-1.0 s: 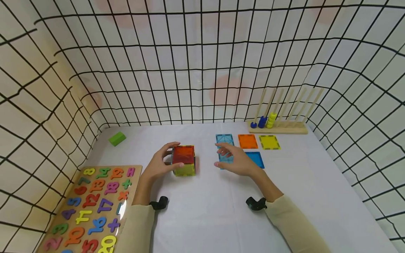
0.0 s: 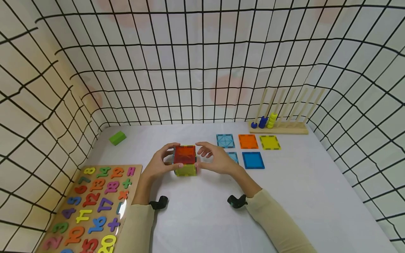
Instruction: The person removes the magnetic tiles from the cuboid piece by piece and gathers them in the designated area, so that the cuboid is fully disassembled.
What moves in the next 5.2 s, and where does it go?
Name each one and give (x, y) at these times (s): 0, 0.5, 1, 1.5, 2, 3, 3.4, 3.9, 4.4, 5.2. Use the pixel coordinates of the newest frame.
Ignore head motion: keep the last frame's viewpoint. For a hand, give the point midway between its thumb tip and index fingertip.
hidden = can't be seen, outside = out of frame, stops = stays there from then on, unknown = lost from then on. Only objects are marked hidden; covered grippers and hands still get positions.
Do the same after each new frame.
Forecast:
red square magnetic tile: (184, 155) (184, 154) (184, 155) (188, 152) (203, 154) (251, 153) (266, 155) (278, 159) stops
right hand: (198, 154) (193, 153) (192, 155) (195, 153) (210, 154) (257, 153) (273, 155) (283, 159) (284, 160) (266, 149)

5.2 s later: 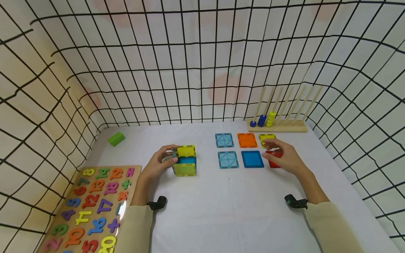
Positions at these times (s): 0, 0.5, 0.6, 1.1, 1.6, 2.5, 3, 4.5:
yellow square magnetic tile: (185, 169) (185, 169) (185, 169) (185, 169) (185, 169) (185, 169) (184, 170) (219, 165)
right hand: (265, 147) (237, 151) (232, 153) (214, 158) (205, 161) (194, 165) (192, 166) (225, 158)

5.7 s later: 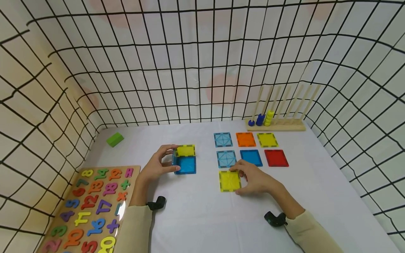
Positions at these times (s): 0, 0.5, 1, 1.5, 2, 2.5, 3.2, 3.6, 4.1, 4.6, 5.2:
yellow square magnetic tile: (185, 150) (185, 150) (185, 150) (185, 150) (185, 150) (185, 150) (186, 151) (188, 148) (199, 149) (217, 155) (243, 162)
right hand: (234, 181) (235, 167) (222, 155) (208, 150) (200, 147) (195, 147) (191, 147) (196, 145) (206, 145) (224, 147) (249, 154)

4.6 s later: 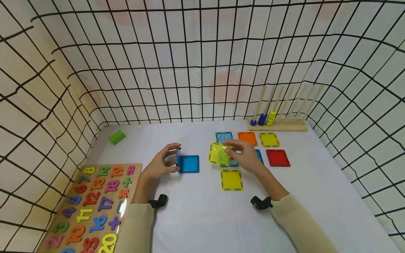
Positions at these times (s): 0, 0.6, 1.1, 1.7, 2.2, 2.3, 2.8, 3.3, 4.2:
yellow square magnetic tile: (220, 155) (245, 162) (258, 171) (259, 178) stops
right hand: (226, 147) (251, 154) (263, 161) (261, 177) (261, 180) (260, 179) (257, 162) (237, 156) (202, 157)

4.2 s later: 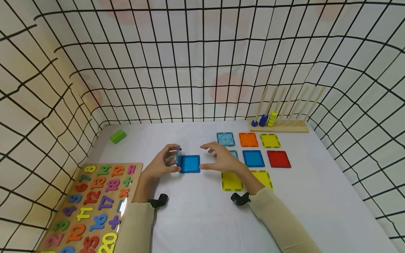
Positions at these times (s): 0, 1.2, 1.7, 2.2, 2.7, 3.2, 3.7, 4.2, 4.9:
blue square magnetic tile: (190, 164) (190, 164) (192, 165) (199, 162) (218, 159) (247, 158) (267, 164) (282, 173) (286, 179)
light blue patterned magnetic tile: (179, 158) (179, 157) (180, 158) (182, 157) (184, 157) (186, 158) (188, 159) (188, 159) (191, 164)
left hand: (184, 158) (184, 157) (185, 157) (186, 157) (189, 156) (193, 156) (193, 158) (193, 158) (198, 164)
right hand: (203, 157) (192, 164) (194, 165) (200, 161) (218, 159) (246, 159) (267, 165) (281, 173) (285, 179)

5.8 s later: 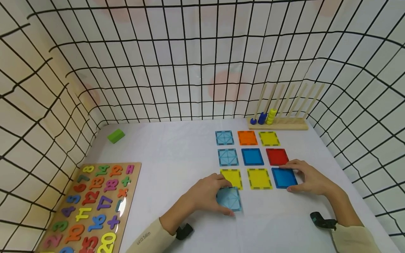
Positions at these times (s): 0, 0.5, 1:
light blue patterned magnetic tile: (229, 200) (235, 209) (235, 209)
left hand: (236, 199) (241, 209) (241, 210)

